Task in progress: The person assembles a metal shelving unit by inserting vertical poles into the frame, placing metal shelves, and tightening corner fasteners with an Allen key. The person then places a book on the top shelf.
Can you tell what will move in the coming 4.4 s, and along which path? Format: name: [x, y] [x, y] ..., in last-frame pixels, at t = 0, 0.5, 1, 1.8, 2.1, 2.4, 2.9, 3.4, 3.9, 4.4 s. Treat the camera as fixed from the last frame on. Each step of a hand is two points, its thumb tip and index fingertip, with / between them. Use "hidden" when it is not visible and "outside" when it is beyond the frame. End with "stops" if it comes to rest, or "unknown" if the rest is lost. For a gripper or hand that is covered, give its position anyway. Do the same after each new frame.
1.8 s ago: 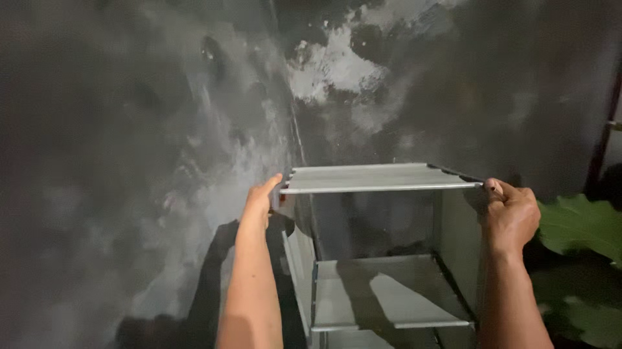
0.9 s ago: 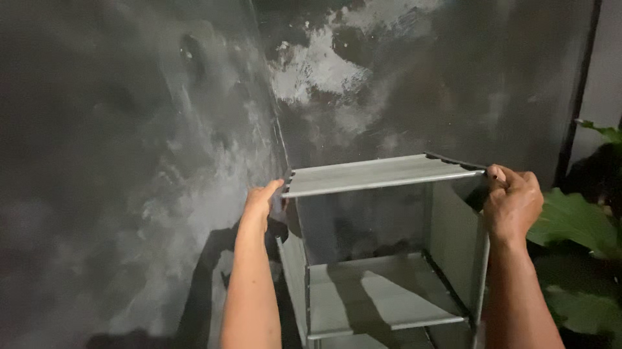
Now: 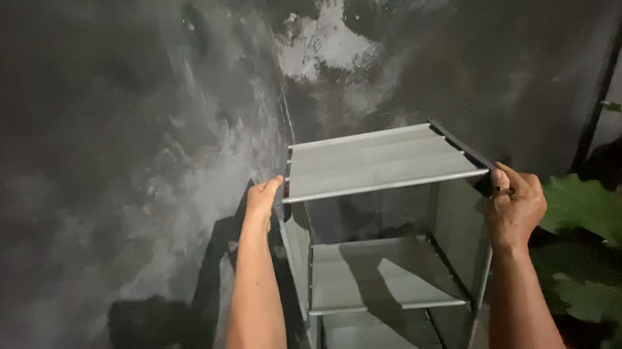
small metal Allen key: [502, 190] [499, 191] [493, 195] [329, 228] [295, 222] [298, 214] [293, 214] [306, 220] stops
left hand: [279, 178]/[283, 184] [280, 180]/[285, 187] [276, 178]/[281, 185] [280, 181]/[282, 187] [278, 180]/[283, 188] [283, 177]/[287, 183] [286, 172]/[289, 184] [283, 225]/[284, 214] [283, 218]/[281, 217] [289, 218]/[290, 213]
right hand: [495, 171]/[498, 170] [491, 170]/[494, 171] [486, 174]/[491, 171] [309, 222]/[305, 208] [275, 220]/[273, 198] [277, 213]/[270, 198] [273, 210]/[267, 196] [282, 209]/[279, 197] stops

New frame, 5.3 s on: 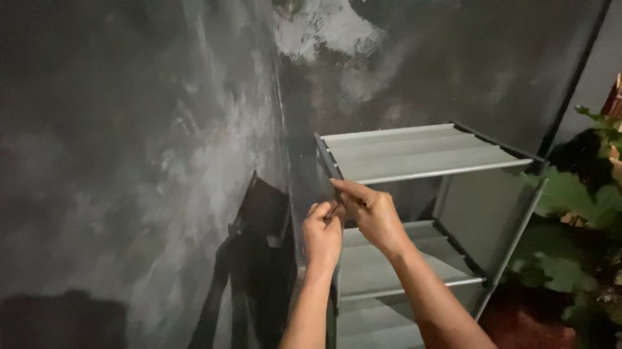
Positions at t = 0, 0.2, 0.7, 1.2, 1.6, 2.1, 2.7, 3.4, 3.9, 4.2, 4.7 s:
gray shelf panel with dark end brackets: [412, 152] [414, 153] [394, 163] [394, 163] [394, 168] [390, 168] [382, 169] [378, 171] [371, 172] stops
small metal Allen key: [362, 204] [364, 213] [467, 213] [591, 185] [562, 178] [562, 179] [562, 179] [558, 183] [558, 186] [553, 191] [579, 178]
left hand: [339, 210]/[337, 208] [336, 213]/[331, 205] [439, 217]/[441, 205] [541, 213]/[520, 196] [543, 203]/[524, 196] [542, 200]/[521, 197] [537, 201]/[524, 200] [540, 200]/[524, 201] [524, 202]/[507, 201] [533, 207]/[517, 206] [602, 204]/[604, 197]
right hand: [345, 198]/[336, 183] [355, 205]/[342, 178] [465, 189]/[464, 175] [560, 183]/[554, 175] [539, 180]/[531, 166] [543, 182]/[534, 174] [543, 182]/[534, 175] [541, 183]/[534, 176] [545, 185]/[536, 179] [540, 190]/[531, 183] [565, 161]/[543, 160]

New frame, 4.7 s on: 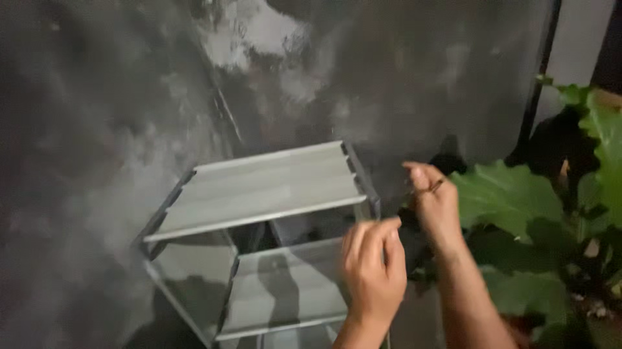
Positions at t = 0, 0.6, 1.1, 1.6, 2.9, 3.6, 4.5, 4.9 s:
small metal Allen key: [435, 186] [413, 156] [387, 152] [361, 114] [353, 122] stops
left hand: [392, 230]/[395, 222] [459, 183]/[460, 176] [406, 177]/[403, 163] [371, 144]/[355, 138] [348, 139]/[346, 143] [350, 140]/[344, 143] [351, 134]/[347, 138] [352, 131]/[350, 133]
right hand: [415, 167]/[404, 165] [401, 158]/[391, 160] [377, 154]/[366, 156] [357, 117]/[347, 115] [352, 125]/[343, 127] stops

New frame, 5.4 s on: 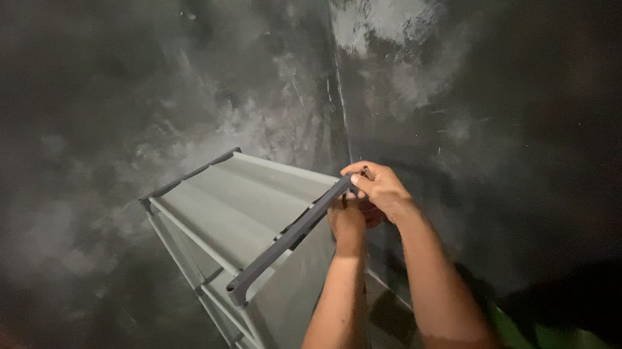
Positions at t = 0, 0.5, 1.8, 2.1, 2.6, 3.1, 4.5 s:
gray shelf panel with dark end brackets: [240, 203] [240, 204] [236, 214] [237, 213] [233, 214] stops
small metal Allen key: [365, 173] [363, 172] [353, 181] [353, 180] [351, 180] [346, 184] [344, 181]
left hand: [349, 193]/[351, 188] [352, 193]/[359, 190] [344, 199]/[352, 197] [344, 199]/[350, 195] [341, 197]/[350, 200] [339, 198]/[351, 196] [338, 206]/[343, 197]
right hand: [353, 178]/[343, 175] [350, 177]/[340, 174] [344, 187]/[334, 184] [344, 185]/[334, 183] [344, 185]/[333, 182] [340, 186]/[332, 185] [336, 188]/[328, 184]

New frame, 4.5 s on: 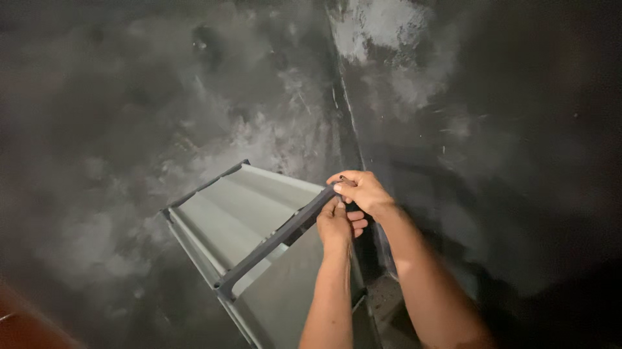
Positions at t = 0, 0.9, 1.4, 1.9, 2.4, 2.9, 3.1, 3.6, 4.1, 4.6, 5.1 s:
gray shelf panel with dark end brackets: [241, 210] [242, 211] [236, 191] stops
small metal Allen key: [344, 179] [343, 180] [330, 175] [134, 244] [125, 251] [133, 213] [142, 201] [154, 185] [165, 185] [227, 190] [234, 183]
left hand: [339, 203]/[344, 195] [344, 204]/[345, 198] [333, 232]/[329, 222] [183, 263]/[195, 269] [143, 259]/[155, 258] [150, 206]/[158, 205] [166, 186]/[173, 185] [208, 167]/[213, 167] [258, 157]/[269, 147] [269, 155]/[280, 153] [262, 160]/[271, 159]
right hand: [336, 186]/[329, 183] [333, 183]/[334, 191] [317, 170]/[325, 168] [112, 228]/[135, 219] [119, 245]/[124, 240] [127, 203]/[135, 201] [136, 189]/[145, 187] [153, 175]/[160, 175] [166, 184]/[168, 171] [224, 192]/[233, 178] [235, 190]/[238, 170]

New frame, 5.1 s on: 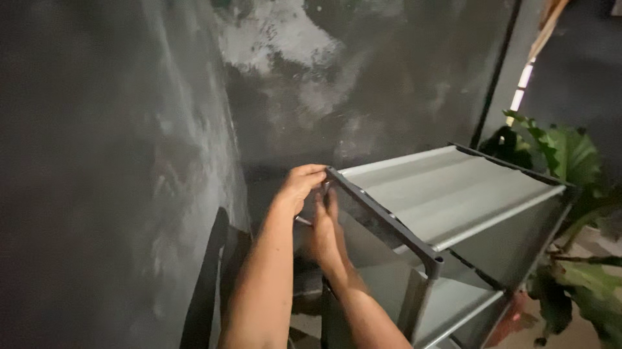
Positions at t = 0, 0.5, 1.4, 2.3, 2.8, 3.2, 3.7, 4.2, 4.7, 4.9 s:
small metal Allen key: [303, 221] [310, 214] [317, 212] [320, 209] [324, 208] [320, 211] [324, 209] stops
right hand: [320, 225]/[321, 192] [325, 213]/[323, 186] [327, 216]/[324, 187] [325, 213]/[323, 190] [327, 211]/[328, 186] [322, 213]/[319, 188] [325, 211]/[323, 189] stops

